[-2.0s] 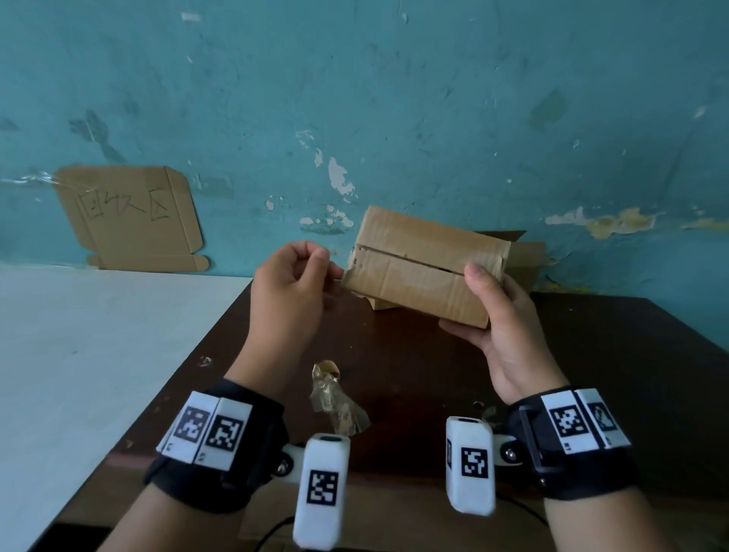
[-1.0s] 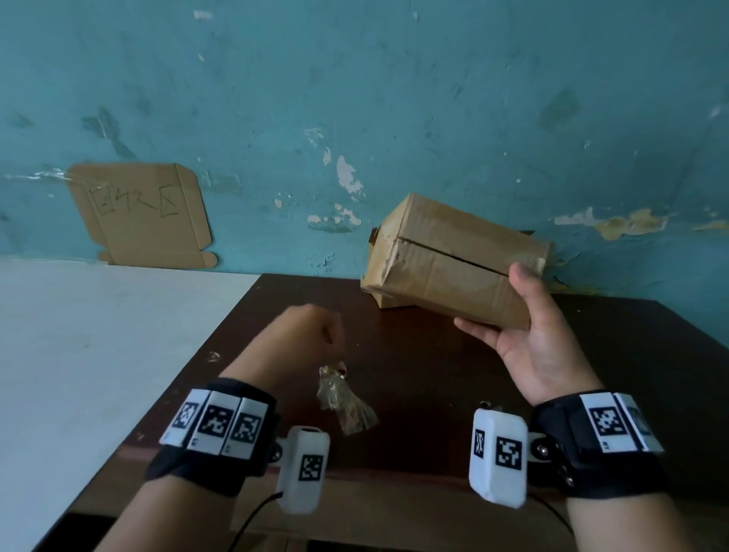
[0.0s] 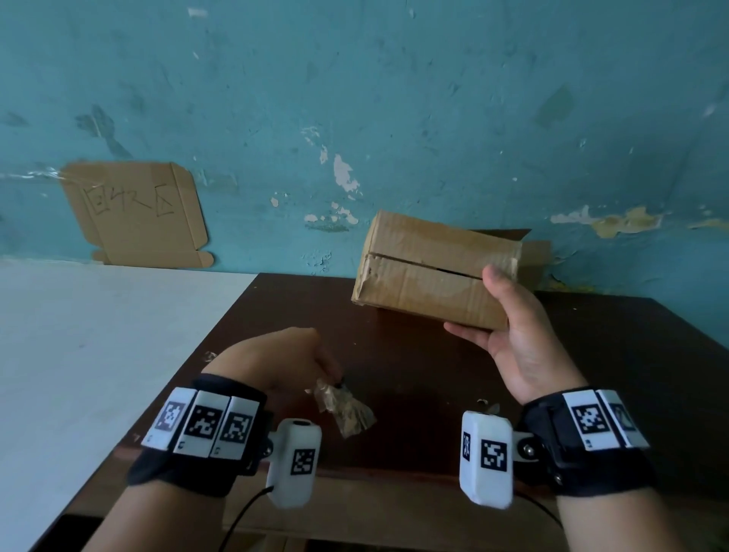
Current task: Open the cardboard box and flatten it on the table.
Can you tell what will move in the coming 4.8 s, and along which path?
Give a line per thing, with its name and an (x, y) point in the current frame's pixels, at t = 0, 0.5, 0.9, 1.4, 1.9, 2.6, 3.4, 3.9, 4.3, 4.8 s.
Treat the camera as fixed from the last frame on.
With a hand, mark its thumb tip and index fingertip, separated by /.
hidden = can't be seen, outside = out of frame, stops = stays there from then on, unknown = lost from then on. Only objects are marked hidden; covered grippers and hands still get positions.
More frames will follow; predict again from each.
small brown cardboard box: (437, 271) (408, 266) (403, 266) (420, 281) (409, 285) (411, 293) (419, 277) (414, 280) (418, 273) (405, 259)
left hand: (316, 376)/(344, 379) (333, 244)/(352, 251) (344, 248)/(337, 224) (371, 273)/(346, 273) (394, 303)/(348, 250) (376, 302)/(367, 290) (371, 269)/(367, 241) (352, 278)/(364, 259) (349, 288)/(366, 257) (337, 251)/(337, 222)
right hand: (486, 273)/(474, 259) (431, 308)/(463, 240) (466, 304)/(463, 257) (455, 274)/(462, 258) (405, 299)/(454, 253) (437, 295)/(464, 256) (433, 278)/(467, 250) (462, 281)/(451, 256) (470, 290)/(470, 240) (485, 258)/(475, 247)

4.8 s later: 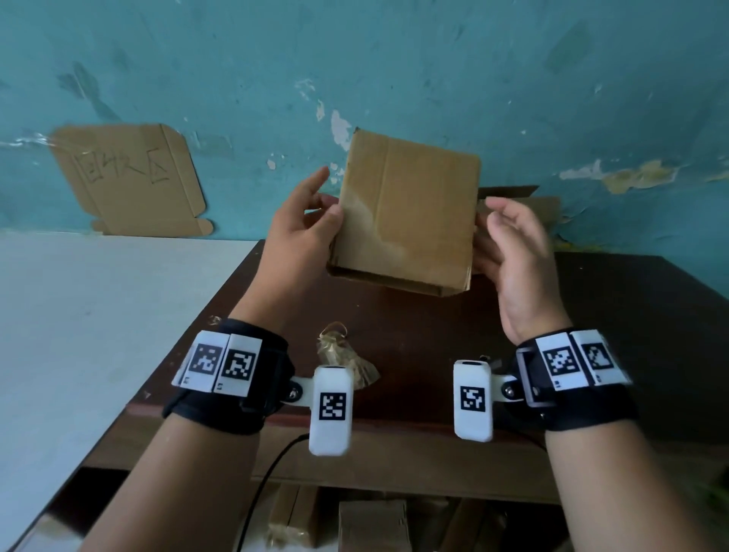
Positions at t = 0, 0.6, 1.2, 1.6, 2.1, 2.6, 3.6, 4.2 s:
small brown cardboard box: (407, 213) (409, 219) (407, 231) (416, 238) (418, 243) (413, 234) (387, 266) (378, 280)
left hand: (336, 207)/(336, 176) (329, 198)/(343, 202) (380, 236)/(339, 218) (390, 246)/(354, 223) (360, 242)/(383, 246) (348, 218)/(374, 210) (344, 269)/(332, 262) (338, 269)/(320, 289)
right hand: (490, 209)/(480, 199) (497, 202)/(470, 197) (428, 259)/(456, 216) (431, 253)/(466, 214) (469, 243)/(471, 202) (471, 247)/(474, 200) (443, 272)/(439, 267) (433, 269)/(432, 282)

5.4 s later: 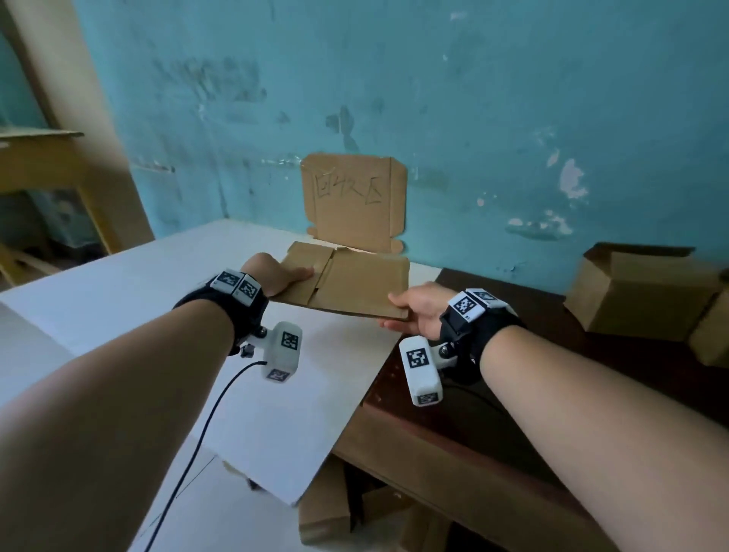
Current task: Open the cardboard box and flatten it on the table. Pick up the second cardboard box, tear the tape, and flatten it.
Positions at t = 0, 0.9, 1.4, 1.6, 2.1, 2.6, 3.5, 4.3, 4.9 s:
small brown cardboard box: (345, 281) (343, 264) (349, 267) (352, 270) (330, 258) stops
small taped brown cardboard box: (644, 291) (644, 291) (644, 291) (644, 291) (644, 291) (644, 291) (644, 291) (672, 295) (696, 314)
crumpled wad of tape: (571, 431) (571, 431) (571, 431) (571, 431) (571, 431) (584, 439) (526, 307) (527, 311) (527, 315)
left hand: (314, 267)/(277, 285) (331, 274)/(322, 270) (321, 267)/(328, 259) (326, 279)/(323, 275) (418, 287)/(429, 285) (582, 451)/(575, 431) (520, 303)/(503, 305) (644, 289)/(620, 268) (621, 280)/(612, 259)
right hand: (388, 299)/(391, 305) (358, 275)/(365, 271) (370, 272)/(370, 274) (369, 266)/(372, 268) (472, 255)/(472, 258) (639, 299)/(637, 304) (650, 314)/(643, 314) (695, 319)/(686, 323) outside

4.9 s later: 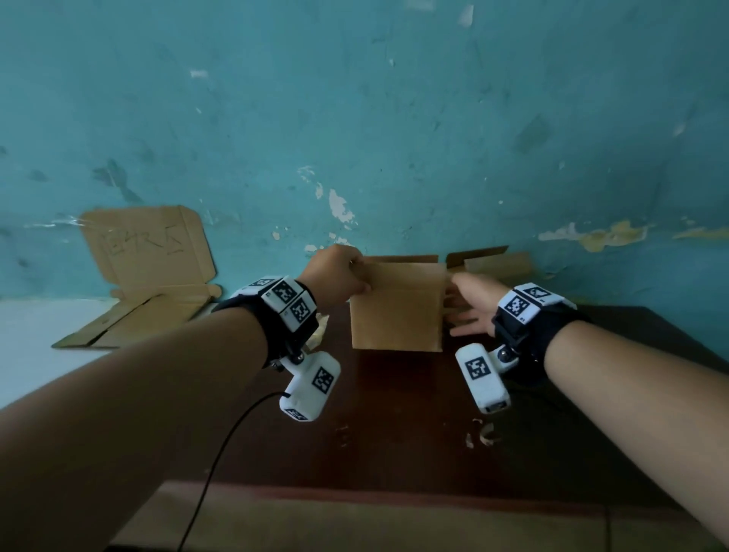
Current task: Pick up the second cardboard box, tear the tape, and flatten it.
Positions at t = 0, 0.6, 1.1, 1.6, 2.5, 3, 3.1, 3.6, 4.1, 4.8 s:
small taped brown cardboard box: (398, 305) (387, 299) (386, 294) (372, 309) (374, 317) (374, 324) (376, 325) (381, 324) (391, 326) (375, 324)
strip of clear packing tape: hidden hidden (388, 284) (375, 300) (377, 310) (377, 317) (378, 318) (384, 317) (392, 315) (375, 321)
left hand: (366, 287)/(360, 271) (330, 308)/(347, 265) (334, 314)/(350, 289) (323, 310)/(326, 291) (363, 351)/(321, 265) (358, 357)/(338, 283) (357, 356)/(340, 284) (366, 347)/(346, 284) (373, 349)/(353, 288) (348, 358)/(335, 282)
right hand: (444, 282)/(436, 291) (436, 273)/(438, 286) (425, 301)/(427, 286) (426, 310)/(426, 295) (428, 314)/(437, 321) (424, 318)/(428, 316) (425, 319)/(430, 318) (433, 315)/(434, 319) (430, 316)/(429, 323) (408, 318)/(419, 299)

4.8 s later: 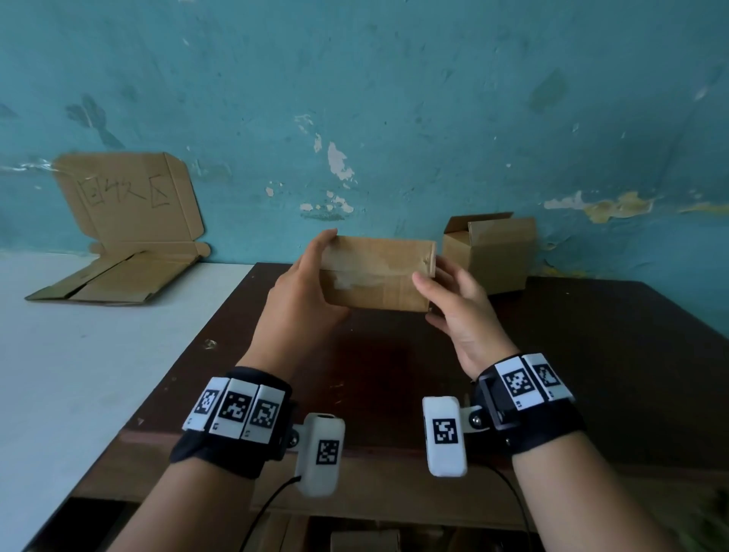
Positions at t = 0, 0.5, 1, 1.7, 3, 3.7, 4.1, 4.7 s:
small taped brown cardboard box: (378, 273) (378, 274) (395, 267) (380, 260) (390, 268) (400, 270) (395, 274) (392, 281)
strip of clear packing tape: (376, 275) (375, 278) (393, 267) (389, 265) (391, 273) (370, 263) (361, 263) (355, 268)
left hand: (345, 314)/(334, 232) (354, 317)/(335, 227) (366, 303)/(359, 237) (411, 311)/(388, 287) (421, 291)/(399, 283) (348, 257)/(355, 269) (342, 261)/(351, 273) (331, 261)/(339, 272)
right hand: (412, 271)/(423, 254) (394, 275)/(424, 241) (408, 266)/(442, 232) (393, 281)/(422, 253) (409, 280)/(439, 249) (428, 270)/(448, 247) (427, 272)/(445, 247) (424, 277)/(442, 252)

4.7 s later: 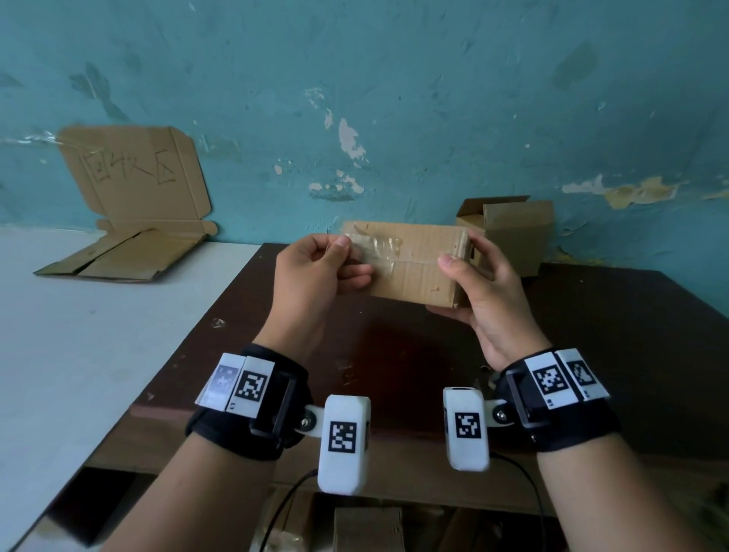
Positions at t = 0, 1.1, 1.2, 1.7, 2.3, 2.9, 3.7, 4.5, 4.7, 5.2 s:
small taped brown cardboard box: (404, 263) (414, 262) (411, 263) (411, 259) (408, 260) (443, 249) (421, 270) (404, 285) (403, 285) (409, 278)
strip of clear packing tape: (367, 248) (341, 242) (334, 242) (338, 235) (320, 235) (338, 275) (365, 352) (365, 369) (362, 361) (358, 365)
left hand: (343, 240)/(350, 252) (369, 263)/(348, 249) (357, 257)/(344, 251) (335, 243)/(339, 238) (310, 244)/(314, 239) (326, 268)/(330, 260) (358, 361)/(358, 365) (360, 376)/(364, 370) (329, 368)/(356, 355) (349, 259)/(352, 264)
right hand: (439, 259)/(457, 234) (447, 256)/(461, 238) (442, 260)/(458, 239) (455, 260)/(457, 240) (460, 260)/(455, 239) (495, 249)/(487, 229) (471, 261)/(462, 244) (450, 277)/(447, 263) (450, 277)/(446, 264) (447, 270)/(449, 256)

